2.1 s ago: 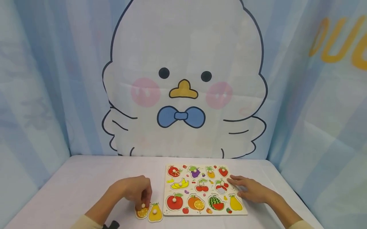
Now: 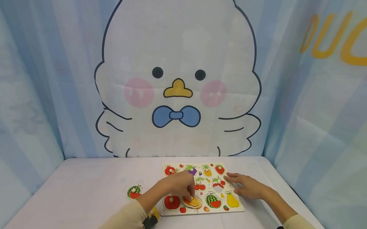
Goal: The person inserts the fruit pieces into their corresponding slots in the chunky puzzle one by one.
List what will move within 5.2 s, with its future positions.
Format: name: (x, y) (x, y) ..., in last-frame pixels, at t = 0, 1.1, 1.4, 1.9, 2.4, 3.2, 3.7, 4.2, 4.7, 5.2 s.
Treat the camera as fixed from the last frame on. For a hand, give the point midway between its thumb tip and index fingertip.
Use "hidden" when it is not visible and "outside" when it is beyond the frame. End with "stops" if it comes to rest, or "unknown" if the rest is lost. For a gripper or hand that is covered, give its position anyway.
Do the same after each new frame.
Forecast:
watermelon puzzle piece: (135, 192) (135, 192) (135, 192) (135, 192) (135, 192) (134, 193) (134, 193) (137, 192) (147, 188) (162, 187)
left hand: (193, 198) (195, 202) (195, 200) (179, 191) (159, 184) (136, 190) (137, 190) (140, 189) (149, 186) (164, 186)

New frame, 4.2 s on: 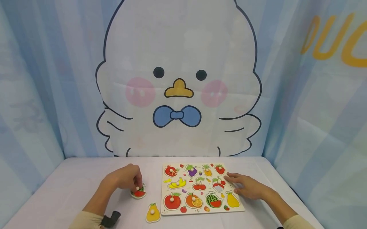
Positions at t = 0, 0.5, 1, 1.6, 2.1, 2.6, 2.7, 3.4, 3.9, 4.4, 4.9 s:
watermelon puzzle piece: (138, 191) (148, 188) (163, 187) (187, 193) (198, 197) (210, 200) (212, 201) stops
left hand: (141, 188) (150, 186) (165, 186) (188, 191) (200, 194) (211, 198) (212, 198) (215, 200) (215, 203) (200, 197) (171, 202)

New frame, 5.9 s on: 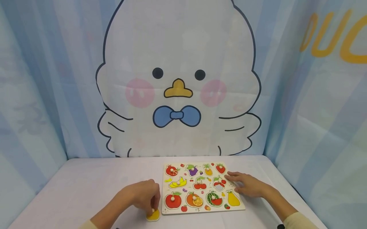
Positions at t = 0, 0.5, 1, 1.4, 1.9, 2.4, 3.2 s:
yellow pear puzzle piece: (153, 213) (154, 208) (175, 202) (189, 197) (208, 197) (225, 197) (235, 198)
left hand: (157, 210) (159, 204) (178, 199) (191, 196) (209, 195) (226, 196) (235, 197)

